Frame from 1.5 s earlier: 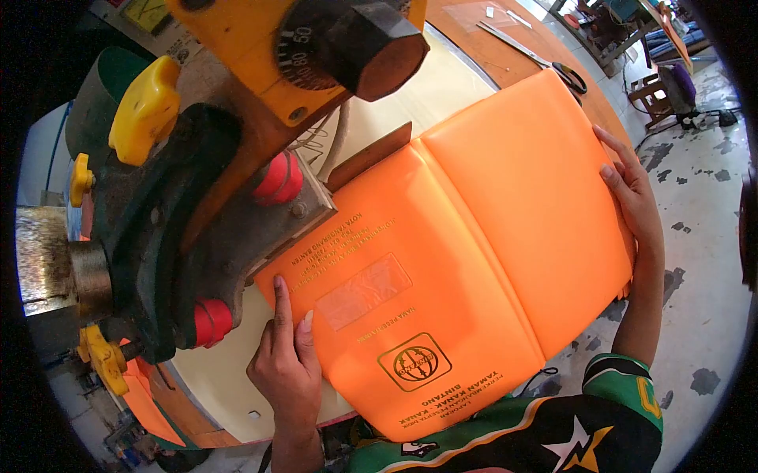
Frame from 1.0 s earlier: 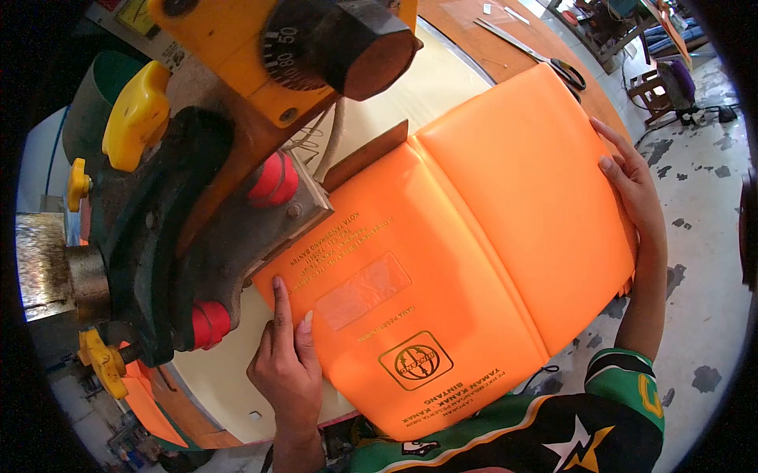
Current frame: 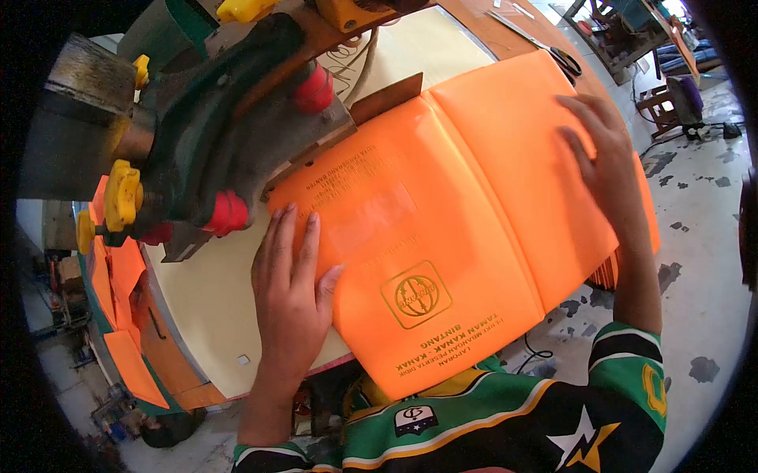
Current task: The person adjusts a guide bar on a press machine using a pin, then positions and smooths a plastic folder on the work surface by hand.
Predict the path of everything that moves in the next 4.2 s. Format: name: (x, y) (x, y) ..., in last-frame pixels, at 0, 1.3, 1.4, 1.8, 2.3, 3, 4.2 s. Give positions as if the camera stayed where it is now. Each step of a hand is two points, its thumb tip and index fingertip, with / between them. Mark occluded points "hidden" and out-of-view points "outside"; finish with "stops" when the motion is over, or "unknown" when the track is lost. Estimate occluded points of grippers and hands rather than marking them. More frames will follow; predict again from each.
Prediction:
orange plastic folder with gold print: (462, 215) (463, 194) (461, 191) (460, 192) (440, 233) (427, 249) (408, 246)
left hand: (327, 266)/(312, 216) (340, 253)/(317, 190) (341, 251)/(317, 189) (341, 253)/(316, 191) (338, 252)/(316, 195) (342, 251)/(311, 204) (344, 250)/(304, 205)
right hand: (563, 133)/(562, 101) (423, 171)/(416, 114) (422, 172)/(416, 115) (423, 169)/(410, 114) (423, 163)/(408, 122) (417, 164)/(410, 126) (414, 162)/(400, 125)

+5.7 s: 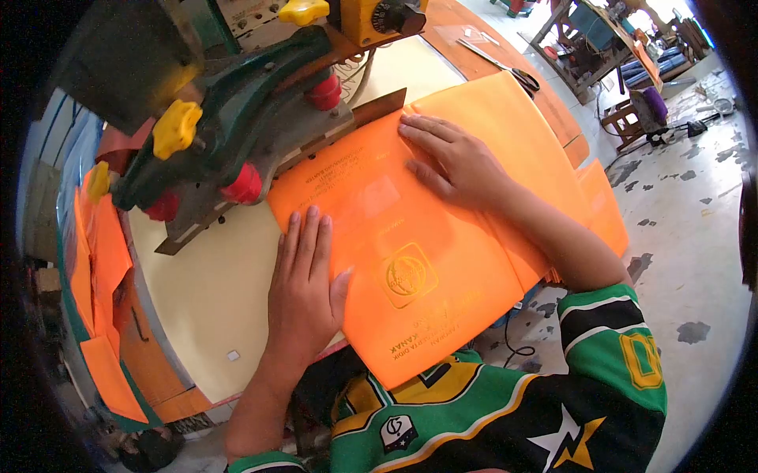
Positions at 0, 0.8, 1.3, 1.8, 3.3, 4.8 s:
orange plastic folder with gold print: (444, 219) (447, 217) (436, 222) (421, 229) stops
left hand: (343, 272)/(324, 219) (354, 280)/(344, 240) (353, 298)/(342, 257) (355, 300)/(348, 263) (360, 302)/(362, 270) (356, 396)/(350, 397)
right hand: (415, 163)/(408, 128) (422, 172)/(424, 155) (418, 218)/(416, 179) (417, 215)/(411, 184) stops

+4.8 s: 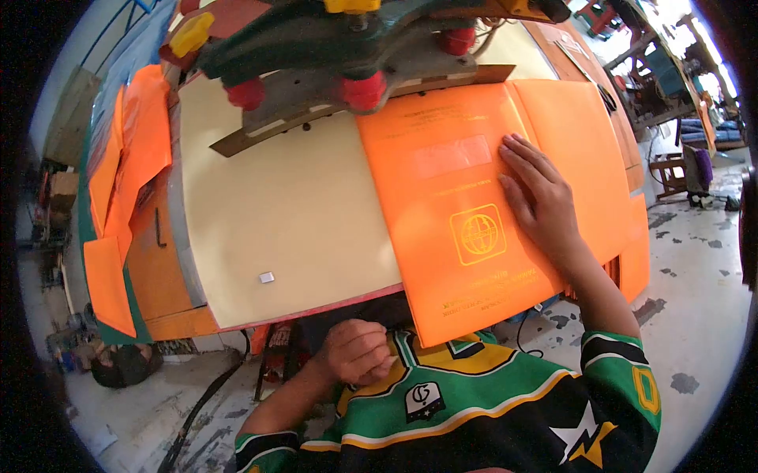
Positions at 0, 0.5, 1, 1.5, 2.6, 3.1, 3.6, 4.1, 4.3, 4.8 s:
left hand: (390, 350)/(382, 350) (265, 260)/(261, 259) (261, 264)/(258, 263) (257, 263)/(254, 261) (255, 264)/(250, 261) (255, 264)/(250, 260) (260, 263)/(254, 258) (281, 261)/(272, 253) (284, 261)/(275, 254) (292, 261)/(282, 252)

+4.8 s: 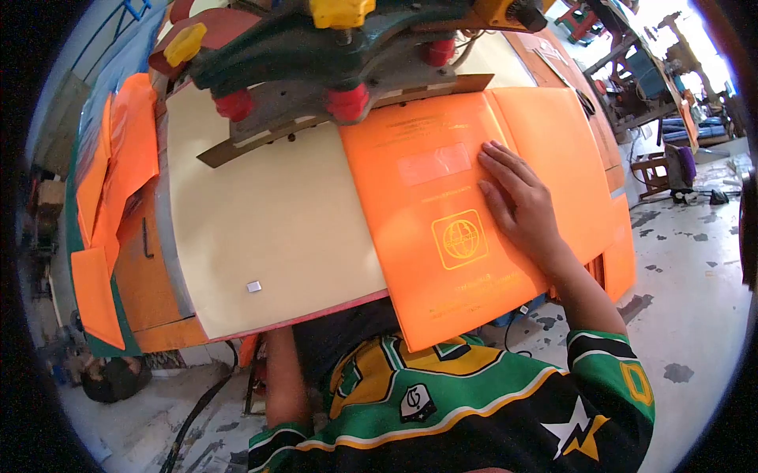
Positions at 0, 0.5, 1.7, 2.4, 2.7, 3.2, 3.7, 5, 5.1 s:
left hand: (278, 272)/(268, 263) (291, 278)/(280, 266) (372, 264)/(374, 217) (383, 207)/(376, 144) unknown

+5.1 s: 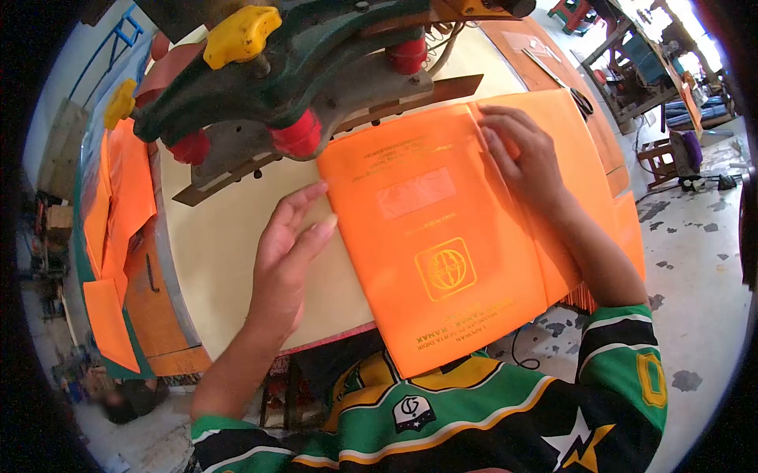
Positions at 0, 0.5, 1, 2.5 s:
orange plastic folder with gold print: (480, 219) (482, 227) (478, 247) (449, 270)
left hand: (335, 225)/(331, 186) (390, 352)/(376, 353) (394, 349)/(396, 344) (296, 353)/(292, 330)
right hand: (490, 135)/(484, 120) (496, 93)/(503, 91) (489, 100)/(504, 103) (646, 163)/(662, 165)

